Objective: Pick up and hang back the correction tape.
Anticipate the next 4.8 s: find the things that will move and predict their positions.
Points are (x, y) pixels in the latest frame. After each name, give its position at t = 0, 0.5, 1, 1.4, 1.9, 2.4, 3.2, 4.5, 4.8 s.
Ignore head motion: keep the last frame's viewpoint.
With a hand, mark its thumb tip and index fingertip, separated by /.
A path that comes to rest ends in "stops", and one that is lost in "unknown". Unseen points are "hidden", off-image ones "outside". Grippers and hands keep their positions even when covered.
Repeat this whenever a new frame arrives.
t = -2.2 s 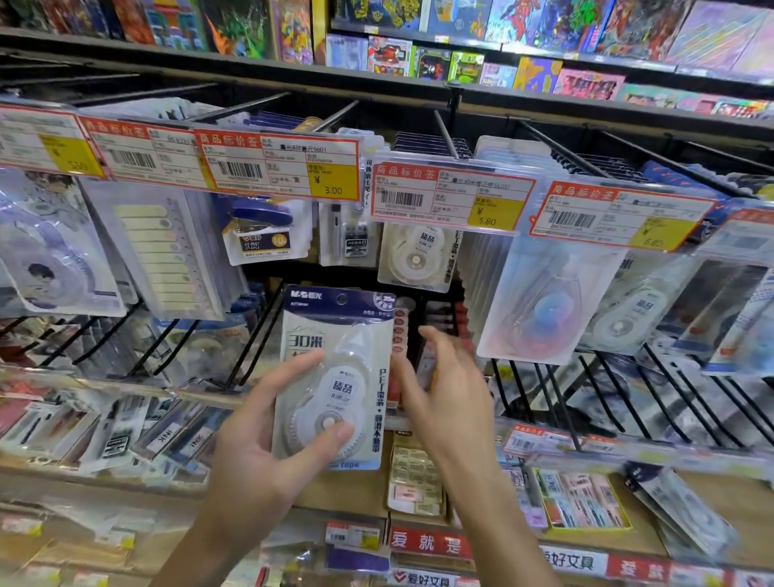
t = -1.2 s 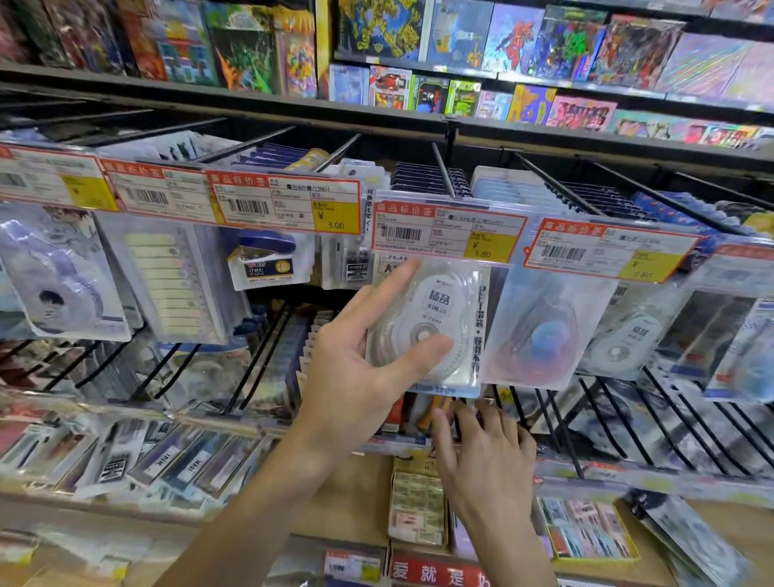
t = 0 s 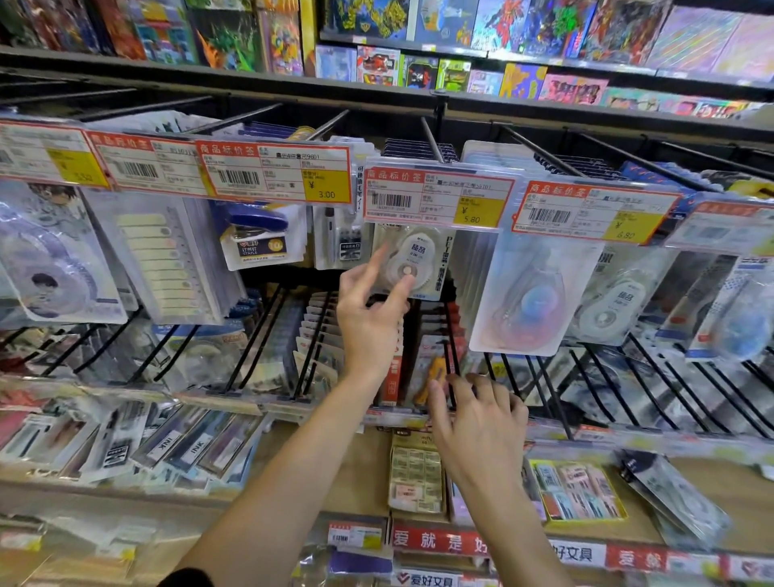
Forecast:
white correction tape pack with navy header: (675, 497) (675, 497) (675, 497) (675, 497) (675, 497) (673, 488) outside (758, 557) (661, 530)
white correction tape pack with navy header: hidden hidden hidden hidden hidden hidden (689, 497) (680, 519) (609, 516)
left hand: (408, 276)/(384, 240) (407, 317)/(382, 255) (516, 505)/(515, 471) (677, 552)/(668, 522) (699, 542)/(679, 526) (679, 558)/(661, 539) (698, 532)/(666, 508) (681, 529)/(666, 493) (606, 532)/(600, 488)
right hand: (436, 384)/(450, 393) (450, 400)/(465, 388) (580, 498)/(577, 472) (716, 585)/(702, 562) (738, 559)/(730, 542) (693, 504)/(692, 481) outside outside (681, 556)/(683, 543)

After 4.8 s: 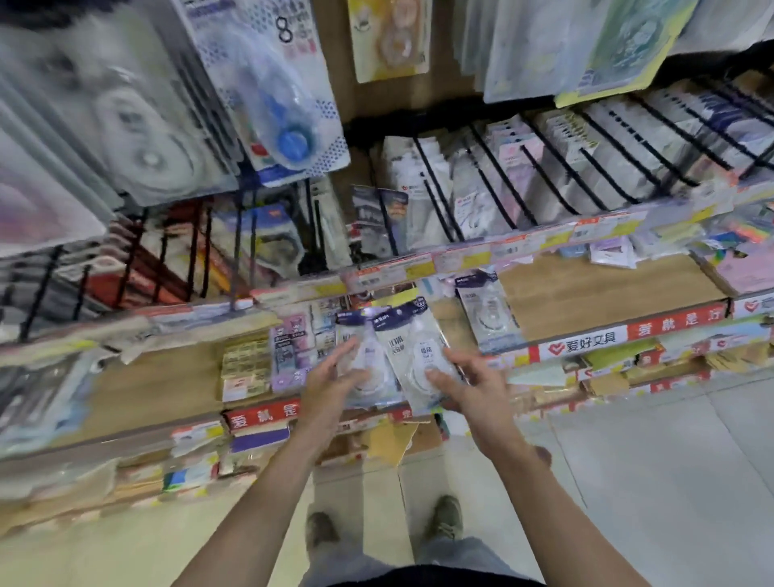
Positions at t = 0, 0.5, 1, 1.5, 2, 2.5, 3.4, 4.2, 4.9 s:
white correction tape pack with navy header: (417, 355) (183, 441) outside outside outside outside outside outside outside
white correction tape pack with navy header: (366, 358) (129, 463) outside outside outside outside outside outside outside
left hand: (368, 372)/(360, 335) (159, 472)/(137, 443) outside outside outside outside outside outside outside
right hand: (426, 373)/(437, 359) (203, 452)/(211, 411) outside outside outside outside outside outside outside

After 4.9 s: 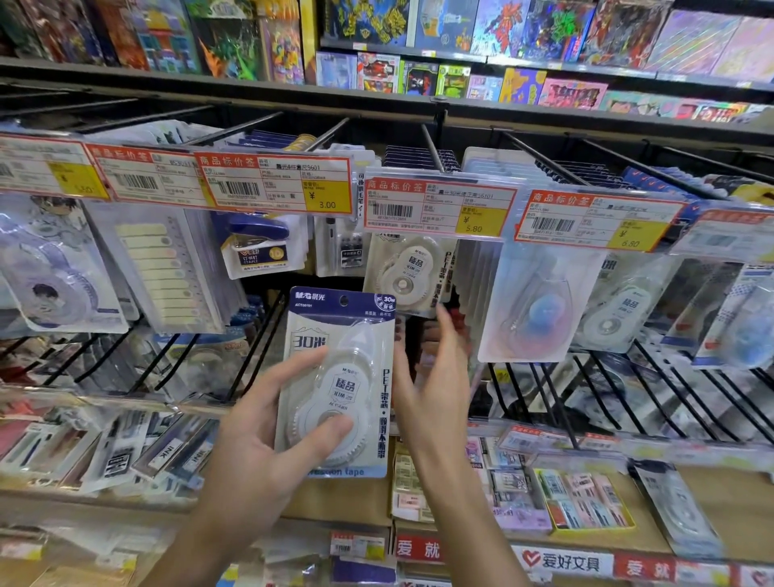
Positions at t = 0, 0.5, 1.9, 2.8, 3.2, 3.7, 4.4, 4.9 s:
white correction tape pack with navy header: (337, 382) (397, 301) (425, 283) (407, 320) (431, 299) (429, 282) (423, 280) (418, 297)
left hand: (346, 435)/(335, 359) (403, 344)/(391, 278) (432, 290)/(407, 231) (423, 332)/(401, 280) (444, 322)/(422, 259) (434, 297)/(416, 241) (432, 294)/(409, 234) (426, 324)/(392, 272)
right hand: (393, 339)/(430, 302) (403, 402)/(424, 398) (409, 408)/(426, 400) (408, 411)/(425, 413) stops

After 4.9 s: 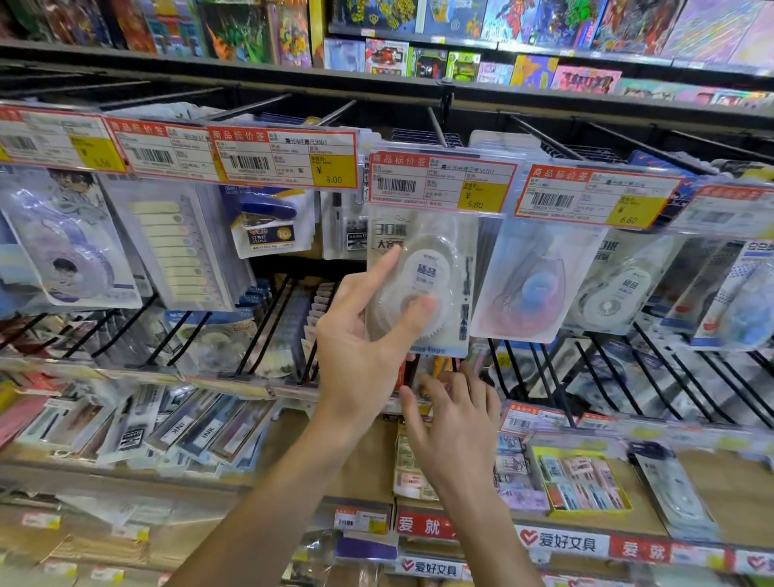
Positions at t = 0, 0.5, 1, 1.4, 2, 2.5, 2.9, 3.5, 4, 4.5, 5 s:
white correction tape pack with navy header: (421, 272) (418, 258) (419, 247) stops
white correction tape pack with navy header: (672, 489) (672, 489) (672, 489) (672, 489) (672, 489) (672, 489) (672, 489) (672, 486) (733, 514) outside outside
left hand: (428, 298)/(396, 248) (420, 279)/(388, 261) (417, 268)/(392, 250) (410, 279)/(380, 246) (506, 486)/(502, 459) (654, 575)/(653, 541) (721, 535)/(703, 521) (679, 532)/(668, 514) (681, 523)/(669, 518) (719, 518)/(655, 488) (708, 528)/(666, 486)
right hand: (411, 390)/(426, 387) (411, 388)/(427, 388) (412, 386)/(427, 389) (416, 393)/(436, 374) (525, 495)/(524, 448) (703, 581)/(699, 548) (730, 562)/(717, 531) (686, 494)/(698, 482) (756, 530)/(756, 513) outside outside

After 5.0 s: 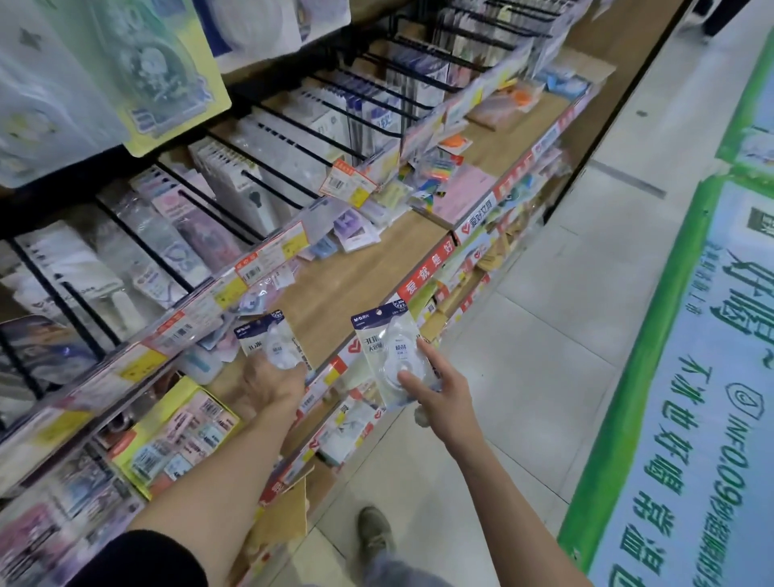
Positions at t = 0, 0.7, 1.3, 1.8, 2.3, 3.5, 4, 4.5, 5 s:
white correction tape pack with navy header: (395, 355) (366, 377) outside outside hidden hidden hidden hidden hidden
white correction tape pack with navy header: (275, 347) (264, 385) outside hidden hidden hidden hidden hidden hidden
left hand: (307, 366)/(270, 356) (280, 393)/(257, 365) outside unknown
right hand: (399, 370)/(412, 339) (369, 394)/(384, 359) outside outside unknown

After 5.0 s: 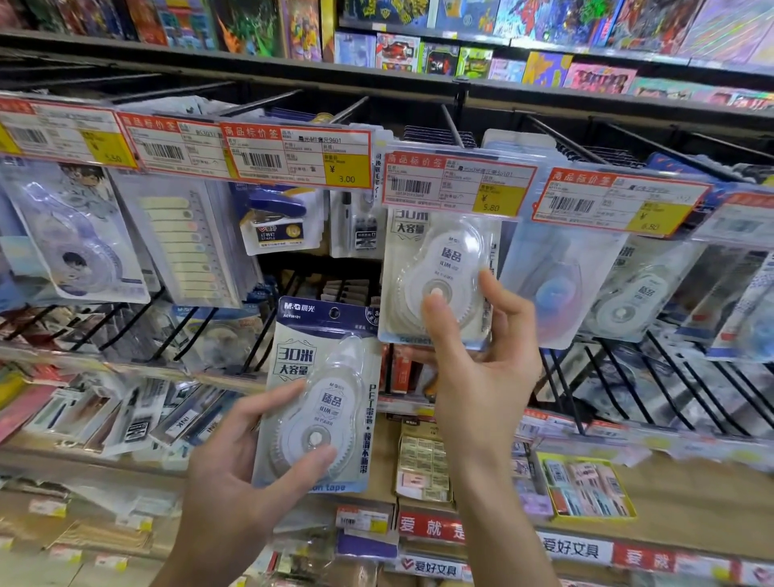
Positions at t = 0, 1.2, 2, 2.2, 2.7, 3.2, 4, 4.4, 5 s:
white correction tape pack with navy header: (440, 264) (432, 280) (426, 270) (440, 282) (436, 289) (432, 273) (430, 257) stops
white correction tape pack with navy header: (318, 395) (313, 395) (304, 391) (294, 396) (291, 398) (298, 400) (298, 409) (302, 411) (321, 407)
left hand: (331, 470)/(316, 403) (329, 474)/(316, 406) (318, 468)/(301, 394) (312, 471)/(296, 397) (312, 473)/(294, 401) (319, 476)/(304, 408) (317, 487)/(299, 414) (320, 487)/(306, 418) (334, 492)/(320, 423)
right hand: (439, 303)/(471, 281) (424, 323)/(459, 301) (421, 318)/(458, 292) (433, 334)/(472, 306) (434, 338)/(472, 305) (425, 315)/(461, 287) (425, 285)/(453, 271) (425, 289)/(458, 269) (408, 355)/(455, 319)

